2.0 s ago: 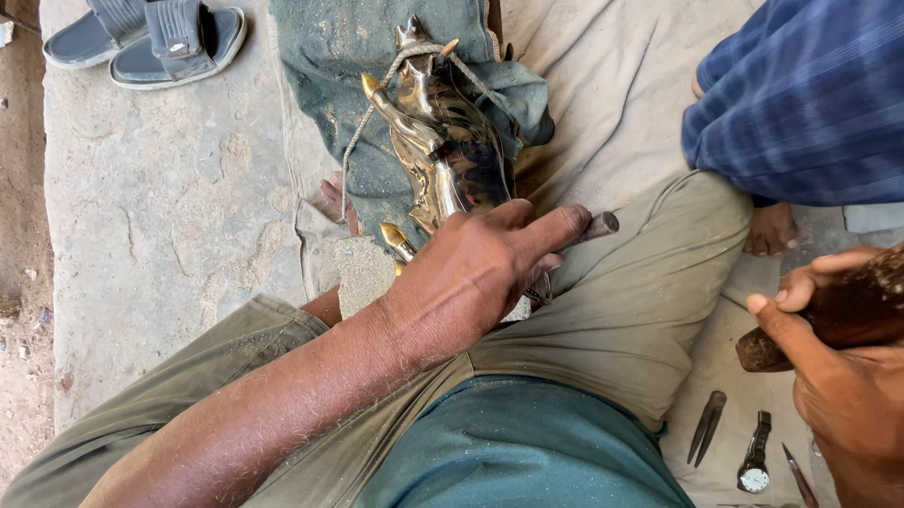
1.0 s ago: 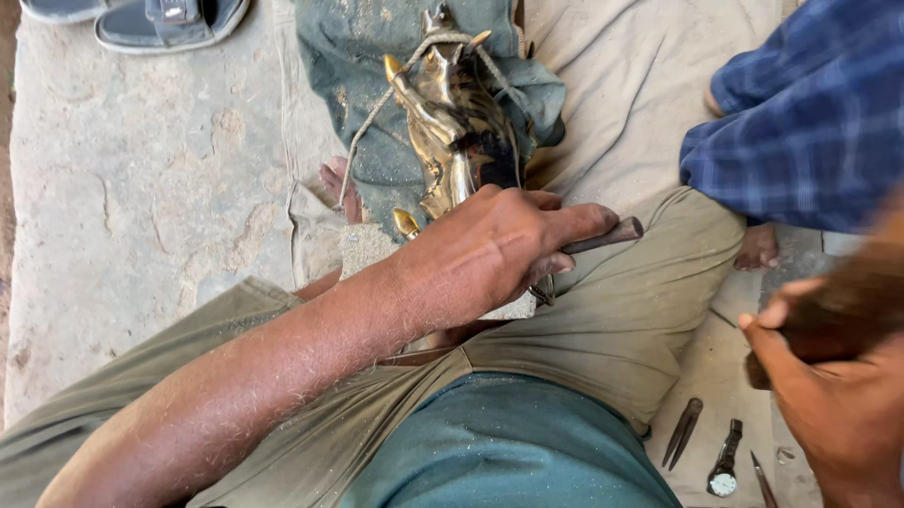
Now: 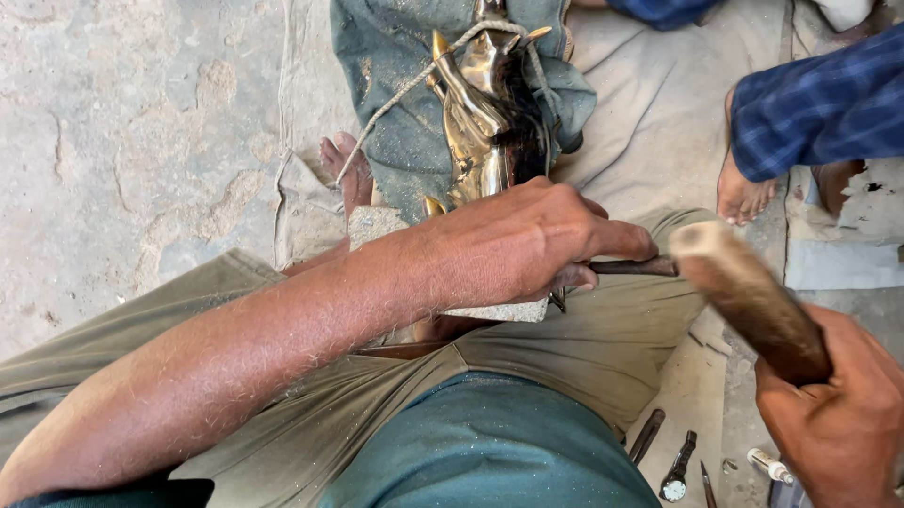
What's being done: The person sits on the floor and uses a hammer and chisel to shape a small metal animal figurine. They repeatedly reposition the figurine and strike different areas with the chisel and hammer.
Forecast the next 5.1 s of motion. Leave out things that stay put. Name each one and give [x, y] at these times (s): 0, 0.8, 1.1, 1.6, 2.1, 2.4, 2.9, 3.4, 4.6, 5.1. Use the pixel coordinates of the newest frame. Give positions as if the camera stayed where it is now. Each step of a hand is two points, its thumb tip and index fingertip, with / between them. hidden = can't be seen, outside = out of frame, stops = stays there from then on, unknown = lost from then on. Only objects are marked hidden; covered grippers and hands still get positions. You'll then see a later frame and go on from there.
metal chisel: [621, 267] [608, 253] [606, 251] [595, 252] [585, 248] [580, 252] [569, 253] [552, 255] [507, 238] [503, 226]
wooden mallet stick: [751, 303] [759, 290] [827, 326] [826, 274] [730, 280] [800, 315] [800, 298] [770, 279] [750, 257] [819, 292]
left hand: [603, 281]/[667, 245] [581, 280]/[642, 234] [576, 278]/[640, 229] [567, 282]/[630, 229] [559, 280]/[621, 222] [549, 286]/[616, 233] [537, 282]/[596, 232] [518, 285]/[580, 231] [489, 266]/[533, 221] [483, 264]/[521, 208]
right hand: [749, 343]/[779, 320] [740, 336]/[761, 315] [734, 327]/[765, 305] [732, 330]/[754, 307] [718, 322]/[734, 293] [701, 315]/[726, 295] [701, 312]/[740, 294] [714, 316]/[742, 308] [758, 304]/[782, 282] [750, 273]/[787, 269]

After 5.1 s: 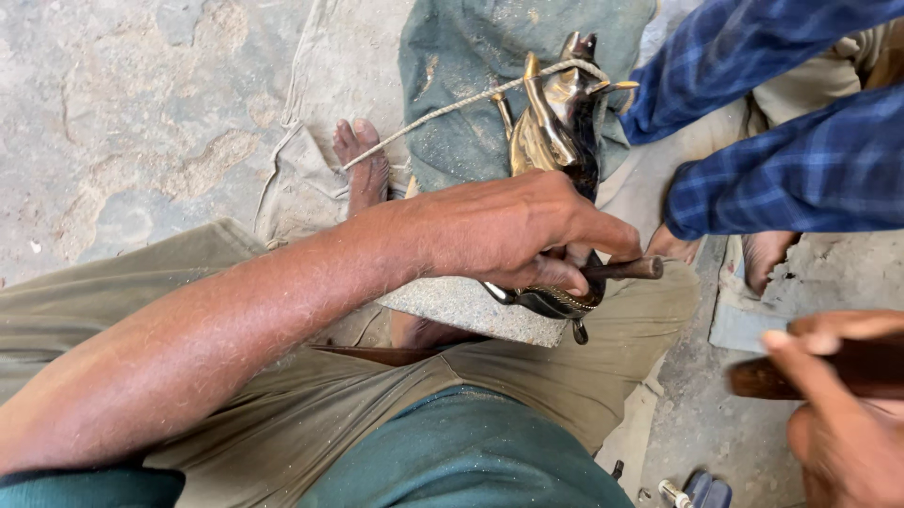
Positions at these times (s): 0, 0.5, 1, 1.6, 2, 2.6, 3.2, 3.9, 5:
metal chisel: [614, 270] [620, 176] [654, 184] [670, 200] [671, 212] [668, 214] [661, 223] [651, 216] [628, 244]
wooden mallet stick: [833, 370] [700, 307] [787, 251] [795, 290] [793, 287] [800, 248] [759, 271] [839, 283] [880, 328]
left hand: [585, 301]/[636, 257] [611, 221]/[642, 157] [633, 218]/[666, 161] [643, 229]/[683, 192] [639, 241]/[686, 198] [641, 247]/[683, 198] [635, 249]/[680, 203] [624, 254]/[664, 203] [604, 279]/[647, 230]
right hand: [772, 344]/[811, 347] [621, 347]/[649, 324] [708, 296]/[735, 273] [737, 301]/[754, 278] [733, 296]/[755, 279] [732, 309]/[756, 290] [742, 319]/[771, 305] [782, 317]/[809, 311] [820, 336]/[837, 347]

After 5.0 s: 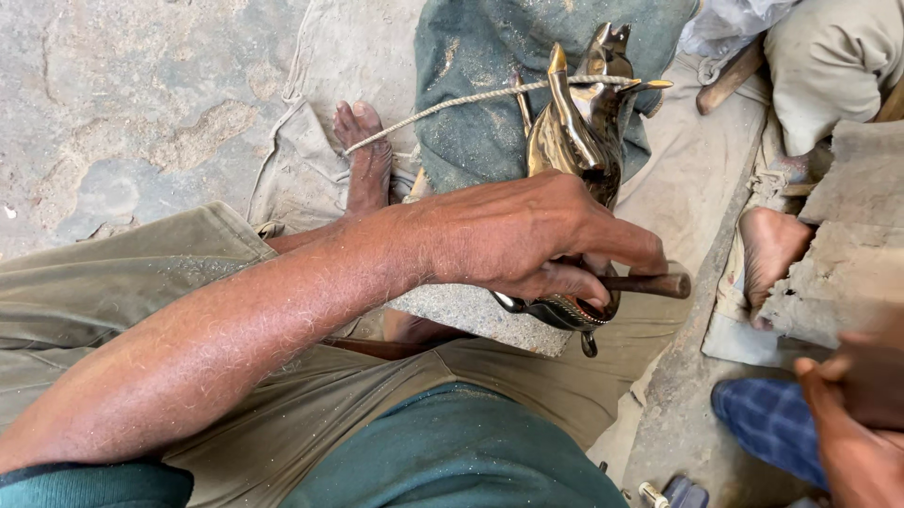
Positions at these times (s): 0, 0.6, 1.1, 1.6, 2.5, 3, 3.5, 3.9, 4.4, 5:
brass bull figurine: [576, 169] [576, 169] [589, 210] [567, 217] [555, 158] stops
metal chisel: [636, 284] [679, 223] [629, 142] [604, 200] [643, 166] [626, 173] [671, 193] [669, 181] [680, 188] [684, 189]
wooden mallet stick: [873, 370] [744, 290] [583, 363] [583, 363] [678, 267] [795, 137] [744, 179] [769, 214] [801, 261] [842, 321]
left hand: [607, 318]/[658, 272] [635, 288]/[681, 220] [630, 173]/[603, 170] [608, 221]/[594, 208] [654, 208]/[653, 158] [640, 214]/[624, 162] [671, 219]/[672, 163] [670, 219]/[666, 165] [670, 227]/[673, 172] [670, 227]/[680, 175]
right hand: [811, 370]/[826, 382] [670, 341]/[698, 313] [582, 359]/[609, 343] [660, 310]/[652, 289] [659, 290]/[686, 247] [782, 237]/[785, 237] [802, 186]/[806, 173] [792, 207]/[798, 185] [784, 239]/[790, 207] [767, 266]/[776, 225]

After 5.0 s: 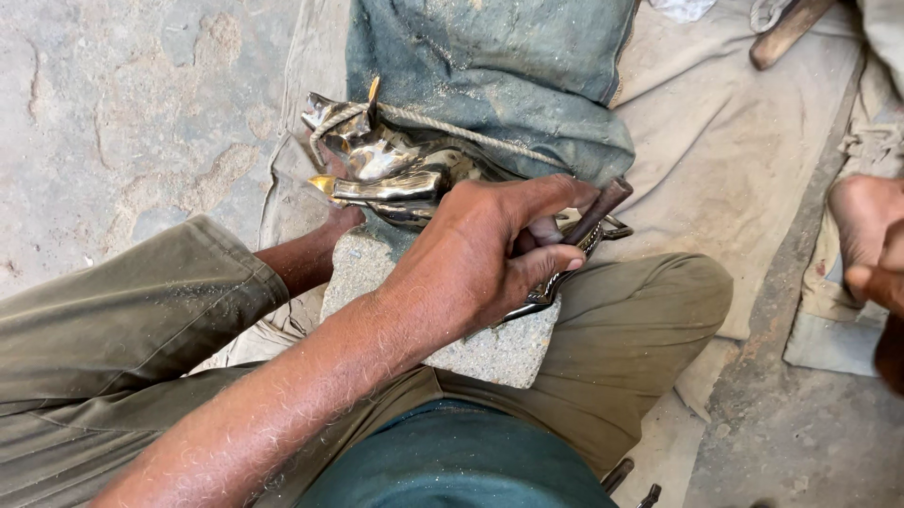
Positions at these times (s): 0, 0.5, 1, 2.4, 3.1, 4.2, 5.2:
brass bull figurine: [449, 183] [449, 183] [449, 183] [452, 211] [507, 183] [459, 47] [460, 135]
metal chisel: [593, 214] [615, 238] [610, 242] [277, 89] [306, 138] hidden hidden
wooden mallet stick: [890, 360] [872, 389] [797, 235] [514, 382] stops
left hand: [578, 263]/[588, 196] [593, 275]/[624, 215] [587, 287]/[614, 218] [307, 82]/[318, 105] [357, 139]/[359, 106] [439, 264]/[412, 205] [431, 286]/[414, 278]
right hand: [788, 279]/[797, 225] [780, 328]/[799, 263] [762, 324]/[781, 247] [620, 241]/[624, 235] [717, 179]/[752, 150] outside [503, 211]/[509, 150]

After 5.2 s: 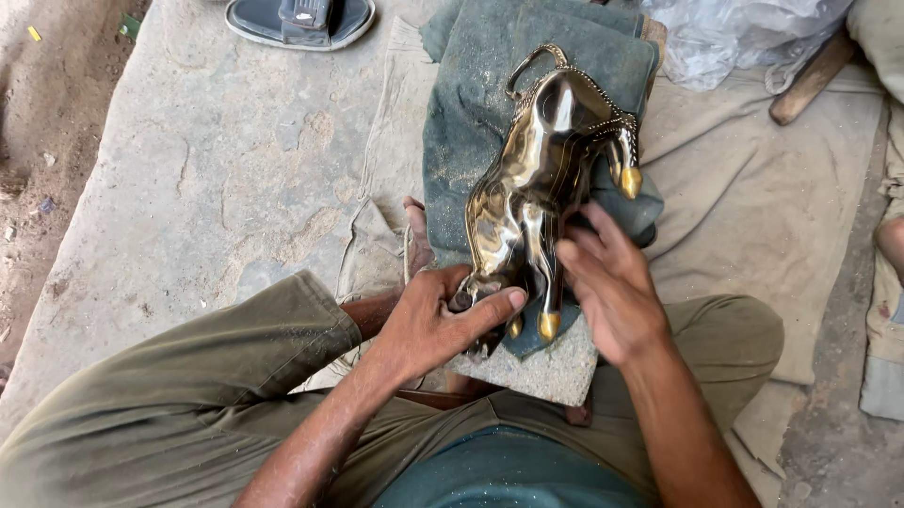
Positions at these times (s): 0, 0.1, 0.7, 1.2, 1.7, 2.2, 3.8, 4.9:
brass bull figurine: [534, 186] [538, 197] [515, 224] [509, 206] [519, 236] [537, 207] stops
metal chisel: hidden hidden [403, 320] [454, 440] [401, 331] [484, 227] [563, 232] [557, 235]
wooden mallet stick: [579, 413] [579, 413] [579, 413] [579, 413] [579, 413] [580, 407] [808, 180] hidden
thin rope loop: [407, 261] [407, 261] [393, 274] [395, 304] [401, 261] [574, 287] stops
left hand: [509, 304]/[490, 305] [500, 336]/[477, 285] [396, 327]/[404, 287] [508, 410]/[497, 390] [407, 313]/[420, 291] [490, 258]/[494, 244] [555, 265]/[560, 218] [549, 262]/[552, 221]
right hand: [566, 244]/[566, 200] [556, 227]/[574, 177] [536, 191]/[529, 175] [537, 187]/[536, 172] [550, 221]/[530, 212] [569, 318]/[574, 285] [729, 276]/[739, 227] unknown

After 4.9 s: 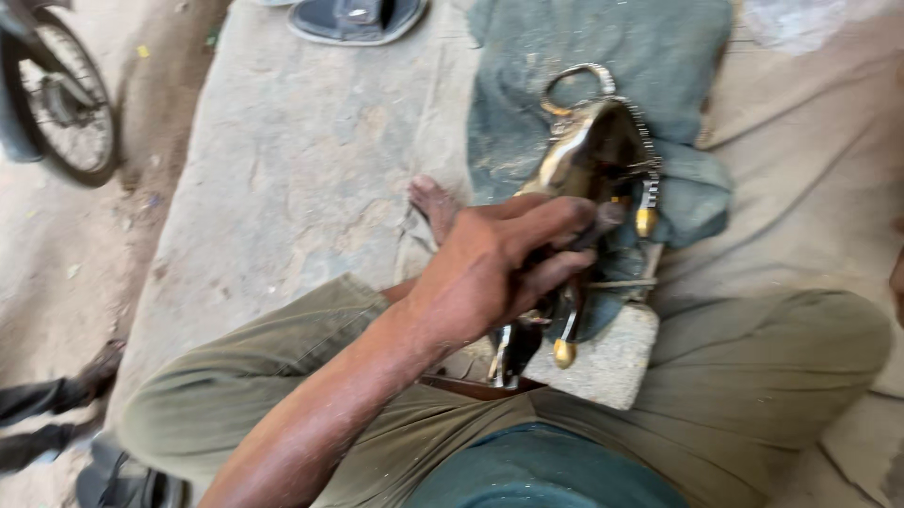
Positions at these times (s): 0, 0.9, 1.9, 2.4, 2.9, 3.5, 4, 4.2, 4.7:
wooden mallet stick: hidden outside [735, 179] [785, 143] outside [748, 196] [729, 217] [735, 219] [736, 214]
left hand: [583, 260]/[587, 216] [578, 263]/[583, 216] [572, 265]/[574, 226] [573, 265]/[566, 232] [573, 265]/[578, 217] [574, 271]/[565, 233] stops

